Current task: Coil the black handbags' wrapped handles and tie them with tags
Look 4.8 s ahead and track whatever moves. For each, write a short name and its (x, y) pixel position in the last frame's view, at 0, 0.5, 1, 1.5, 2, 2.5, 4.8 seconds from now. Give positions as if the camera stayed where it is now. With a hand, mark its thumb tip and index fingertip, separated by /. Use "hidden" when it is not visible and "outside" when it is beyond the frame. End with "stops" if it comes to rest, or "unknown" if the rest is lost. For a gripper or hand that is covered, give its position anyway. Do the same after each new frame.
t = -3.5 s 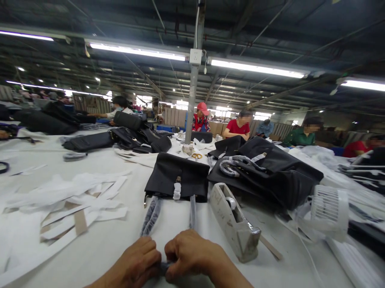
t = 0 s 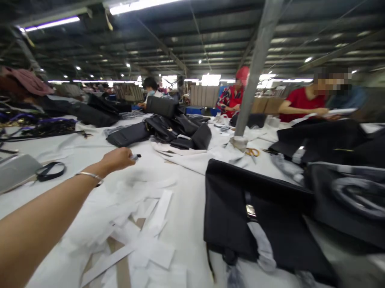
brown and white paper tag strip: (122, 270) (122, 270) (122, 270) (122, 270) (122, 270) (122, 270) outside

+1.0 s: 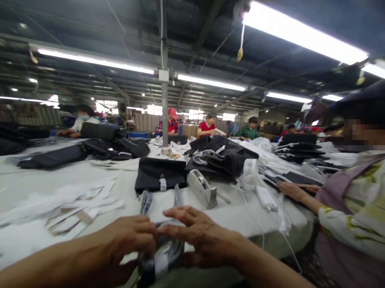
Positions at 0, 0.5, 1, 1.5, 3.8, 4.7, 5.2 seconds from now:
coiled plastic-wrapped strap: (162, 250) (153, 216) (151, 209) (162, 208) (136, 215) (153, 212) (131, 212)
brown and white paper tag strip: (85, 217) (85, 217) (85, 217) (85, 217) (126, 193) (146, 186) (152, 184)
left hand: (143, 252)/(152, 254) (140, 220)/(145, 211) (155, 209)/(159, 206) (165, 218)/(168, 219) (164, 232)/(168, 218) stops
right hand: (182, 262)/(162, 227) (173, 221)/(170, 218) (173, 206)/(162, 211) (179, 209)/(169, 217) (131, 200)/(134, 201) (154, 188)/(156, 191) unknown

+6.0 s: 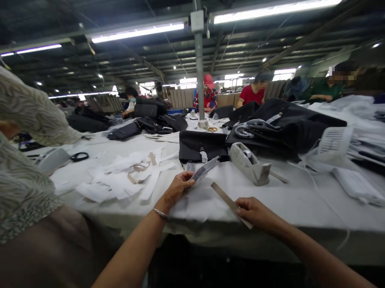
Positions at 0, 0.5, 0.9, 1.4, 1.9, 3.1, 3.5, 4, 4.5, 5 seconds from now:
black handbag with wrapped handles: (203, 149) (205, 148) (206, 149) (208, 149) (203, 148) (197, 148) stops
coiled plastic-wrapped strap: (192, 176) (195, 171) (195, 172) (197, 174) (207, 182) (205, 183) (206, 184) (204, 184) (202, 184) (206, 183)
brown and white paper tag strip: (229, 202) (213, 190) (211, 189) (212, 186) (207, 191) (206, 193) (210, 194) (206, 193) (204, 184) (207, 191)
left hand: (195, 182)/(196, 175) (191, 176)/(193, 172) (189, 174)/(191, 170) (194, 177)/(194, 173) (205, 193)/(206, 185) (208, 198)/(208, 189) (207, 197)/(207, 186) (206, 197)/(207, 189) stops
right hand: (235, 213)/(232, 216) (221, 200)/(216, 200) (219, 198)/(214, 198) (217, 193)/(217, 195) (212, 194)/(213, 198) (212, 186)/(209, 187) (216, 205)/(210, 203) (208, 197)/(207, 202) (207, 189)/(206, 193) (210, 193)/(209, 194)

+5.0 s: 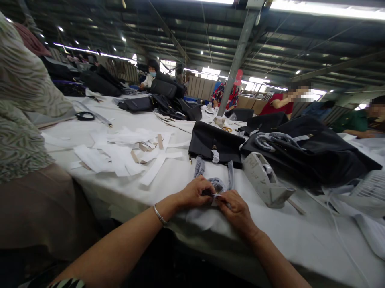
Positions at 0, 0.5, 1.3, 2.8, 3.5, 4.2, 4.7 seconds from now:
brown and white paper tag strip: (215, 198) (214, 198) (215, 195) (212, 197) (216, 197) (215, 201) (215, 207)

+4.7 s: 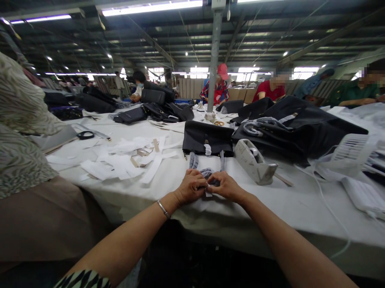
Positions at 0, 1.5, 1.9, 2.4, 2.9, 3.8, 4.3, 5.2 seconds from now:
brown and white paper tag strip: (209, 191) (207, 185) (205, 182) (205, 184) stops
left hand: (205, 188)/(207, 188) (204, 186)/(206, 181) (205, 185)/(203, 178) (204, 188)/(203, 182) stops
right hand: (209, 188)/(208, 185) (209, 192)/(207, 183) (206, 190)/(209, 180) (206, 189)/(206, 177) (209, 191)/(207, 181) (259, 154)/(264, 160) (261, 155)/(265, 161) (263, 155)/(270, 158)

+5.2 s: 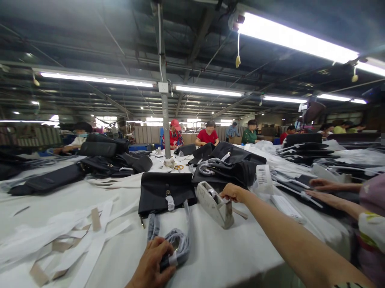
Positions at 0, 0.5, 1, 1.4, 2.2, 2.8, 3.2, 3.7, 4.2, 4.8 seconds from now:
black handbag with wrapped handles: (167, 194) (167, 193) (167, 197) (164, 196) (157, 198) (158, 196) (159, 196) stops
coiled plastic-wrapped strap: (176, 245) (175, 245) (175, 248) (172, 248) (168, 248) (170, 246) (171, 246) (171, 246) (170, 241) (162, 237)
brown and white paper tag strip: (173, 260) (172, 258) (172, 261) (171, 260) (172, 264) (171, 263) (172, 260) (171, 257) (166, 252) (159, 244)
left hand: (169, 268)/(170, 258) (171, 265)/(171, 257) (171, 265)/(171, 256) (173, 268)/(170, 256) (173, 269)/(175, 259) (170, 268)/(173, 261) (172, 269)/(174, 259) (170, 270)/(174, 251) (166, 261)/(167, 243) (159, 252)/(161, 237)
right hand: (219, 196)/(224, 198) (229, 204)/(233, 207) unknown

